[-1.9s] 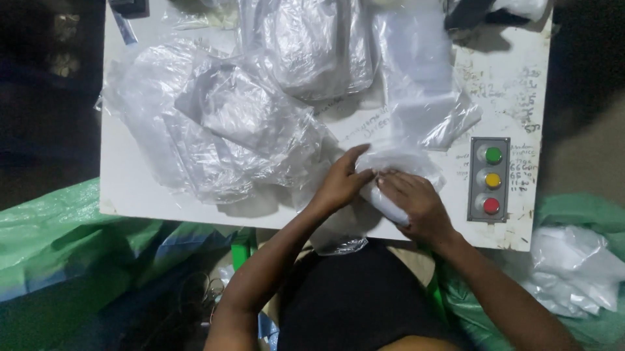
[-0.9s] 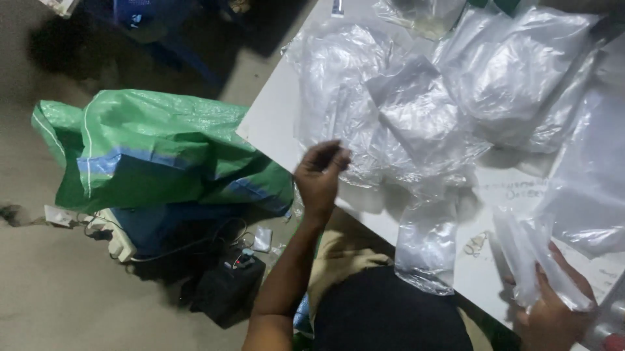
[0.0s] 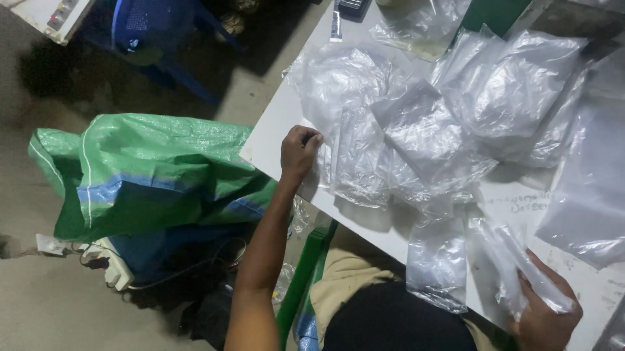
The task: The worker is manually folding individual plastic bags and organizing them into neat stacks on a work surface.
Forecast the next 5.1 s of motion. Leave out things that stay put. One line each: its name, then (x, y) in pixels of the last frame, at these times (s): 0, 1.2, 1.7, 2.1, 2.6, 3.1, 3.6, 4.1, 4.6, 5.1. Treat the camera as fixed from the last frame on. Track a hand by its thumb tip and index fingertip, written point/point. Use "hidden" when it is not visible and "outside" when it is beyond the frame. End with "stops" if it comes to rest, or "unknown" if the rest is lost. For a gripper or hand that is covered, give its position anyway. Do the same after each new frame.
folded bundle of clear plastic bags: (516, 268) (518, 272) outside (562, 306) (555, 297) (585, 308) (527, 299) (529, 287) (549, 251) (536, 234)
small transparent plastic sleeve: (322, 146) (300, 143) (479, 249) (492, 262) (489, 261) (510, 261) (512, 264) (527, 268) (542, 244) (528, 232)
left hand: (319, 137)/(317, 137) (279, 136)/(280, 136) (498, 250)/(523, 276) (470, 237)/(483, 261) (461, 277)/(452, 264) (488, 259)/(481, 255) (496, 266)/(484, 262) (497, 249)/(519, 247) (551, 276)/(560, 274) (538, 291)/(554, 283)
right hand: (515, 272)/(530, 258) (518, 279)/(530, 263) outside (539, 315)/(550, 299) (546, 307)/(548, 288) (584, 319)/(572, 296) (526, 314)/(512, 286) (516, 289)/(516, 262) (532, 276)/(540, 267) (548, 267)/(526, 255)

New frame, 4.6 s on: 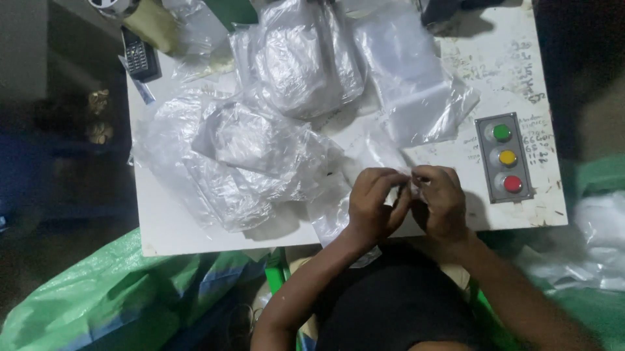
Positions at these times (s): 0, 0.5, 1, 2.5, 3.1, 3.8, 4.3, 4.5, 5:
folded bundle of clear plastic bags: (393, 166) (381, 157) (372, 185) (355, 192) stops
flat stack of clear plastic bags: (410, 80) (410, 80) (410, 78) (421, 116) (405, 137) (430, 144) (424, 150) (429, 148) (423, 156)
small transparent plastic sleeve: hidden hidden hidden hidden hidden hidden hidden (194, 199) (140, 219)
left hand: (407, 184)/(409, 178) (408, 201)/(413, 187) (384, 179)/(386, 147) (399, 126)/(385, 116) (409, 141)/(400, 140) (185, 226)/(180, 224) (181, 210)/(182, 210) (196, 206)/(195, 211) (125, 247)/(133, 243)
right hand: (406, 188)/(409, 176) (418, 170)/(398, 173) (422, 57)/(451, 38) (415, 171)/(455, 107) (401, 159)/(407, 145) (429, 170)/(421, 159) (423, 187)/(422, 173) (421, 191)/(430, 163) (414, 170)/(413, 172)

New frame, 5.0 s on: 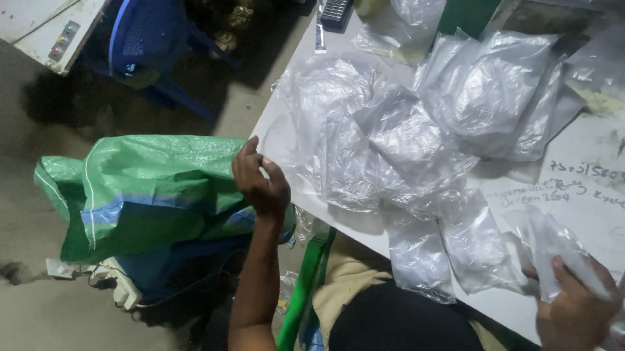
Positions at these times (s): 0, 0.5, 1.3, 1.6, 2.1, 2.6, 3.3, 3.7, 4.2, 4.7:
flat stack of clear plastic bags: (561, 253) outside (568, 278) (612, 292) (587, 283) (598, 250) (547, 228) (535, 222) (568, 268) (563, 257)
small transparent plastic sleeve: (285, 146) (520, 235) (556, 246) (571, 235) (579, 255) (597, 228) (547, 228) (535, 222) hidden hidden
left hand: (263, 161)/(267, 162) (496, 223)/(525, 235) (507, 218)/(499, 220) (538, 238)/(524, 231) (542, 248)/(547, 251) (552, 242)/(553, 242) (579, 292)/(600, 278) (549, 261)/(554, 261) (583, 260)/(593, 236) (578, 296)/(585, 256)
right hand: (541, 258)/(537, 260) outside (576, 295)/(585, 268) (613, 286)/(609, 281) (590, 302)/(585, 287) (602, 272)/(618, 263) outside/(565, 235) outside (548, 277)/(573, 249) (544, 252)/(556, 230)

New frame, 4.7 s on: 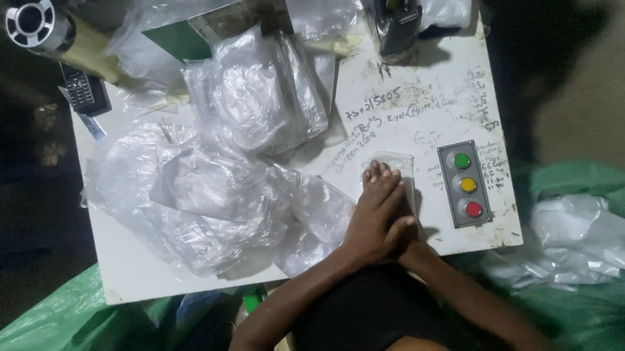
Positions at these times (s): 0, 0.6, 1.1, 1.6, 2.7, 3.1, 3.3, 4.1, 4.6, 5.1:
folded bundle of clear plastic bags: (324, 207) (324, 207) (324, 207) (324, 207) (324, 207) (324, 207) (324, 207) (388, 237) (364, 230) (371, 234)
flat stack of clear plastic bags: (393, 195) (392, 230) (391, 244) (343, 173) (353, 161) (382, 176) (376, 157) (369, 156) stops
left hand: (417, 221)/(405, 184) (385, 208)/(385, 198) (388, 227)/(379, 203) (344, 204)/(339, 200) (369, 184)/(369, 183) (357, 171)/(361, 173) (350, 167)/(338, 148) (370, 216)/(374, 212) (351, 222)/(354, 204) (350, 204)/(345, 189)
right hand: (380, 200)/(377, 175) (400, 205)/(395, 199) (391, 226)/(403, 237) (429, 4)/(424, 10) (375, 173)/(379, 178) (414, 189)/(420, 184) (470, 215)/(476, 204) (393, 255)/(391, 229) (356, 235)/(350, 197) (369, 203)/(356, 197)

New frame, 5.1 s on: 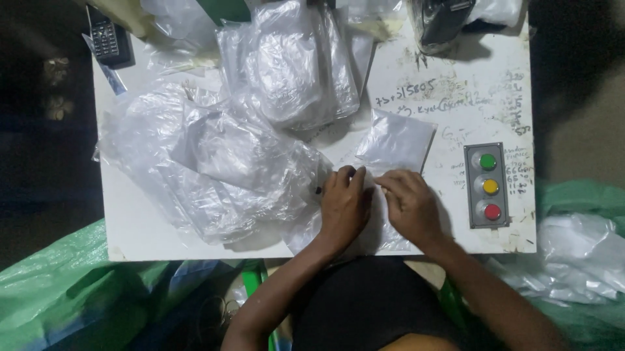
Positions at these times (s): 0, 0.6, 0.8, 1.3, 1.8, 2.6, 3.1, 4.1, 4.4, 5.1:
folded bundle of clear plastic bags: (381, 222) (386, 230) (385, 229) (356, 196) (354, 184) (363, 175) (404, 139) (412, 130) stops
clear packet of folded bags: (305, 232) (305, 232) (305, 232) (305, 232) (305, 232) (305, 232) (319, 239) (375, 216) (372, 234) (343, 214)
left hand: (367, 188)/(365, 172) (379, 211)/(374, 207) (381, 205)/(373, 204) (353, 208)/(350, 197) (354, 202)/(350, 193) (376, 190)/(372, 184) (307, 260)/(322, 239) (366, 202)/(359, 186) (355, 213)/(357, 197) (334, 213)/(334, 216)
right hand: (386, 189)/(375, 181) (392, 207)/(392, 205) (387, 205)/(394, 209) (508, 1)/outside outside (383, 178)/(388, 182) (397, 170)/(408, 136) (380, 202)/(376, 177) (369, 212)/(369, 195) (469, 47)/(467, 42)

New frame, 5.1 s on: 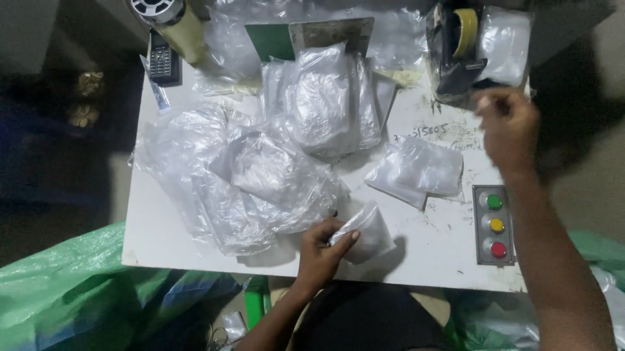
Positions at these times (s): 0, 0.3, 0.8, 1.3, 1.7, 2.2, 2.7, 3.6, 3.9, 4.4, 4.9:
clear packet of folded bags: (364, 234) (360, 230) (366, 210) (385, 235) (427, 159) stops
clear packet of folded bags: (259, 166) (259, 166) (259, 166) (259, 166) (261, 161) (380, 240) (377, 250) (356, 233) (358, 234) (364, 215) (388, 236)
left hand: (356, 233)/(354, 236) (359, 239)/(356, 230) (378, 228)/(376, 221) (376, 232)/(376, 225) (274, 188)/(280, 182) (364, 216)/(371, 212) (375, 228)/(375, 227) (353, 245)/(351, 239) (356, 246)/(352, 238) (376, 234)/(373, 228) (371, 239)/(371, 226)
right hand: (484, 100)/(482, 96) (472, 42)/(464, 54) (438, 140)/(441, 145) (387, 238)/(387, 215) (400, 196)/(414, 161) (388, 258)/(382, 245) (384, 230)/(381, 226) (510, 63)/(503, 55) (475, 41)/(481, 38) (430, 156)/(426, 165) (391, 241)/(392, 222)

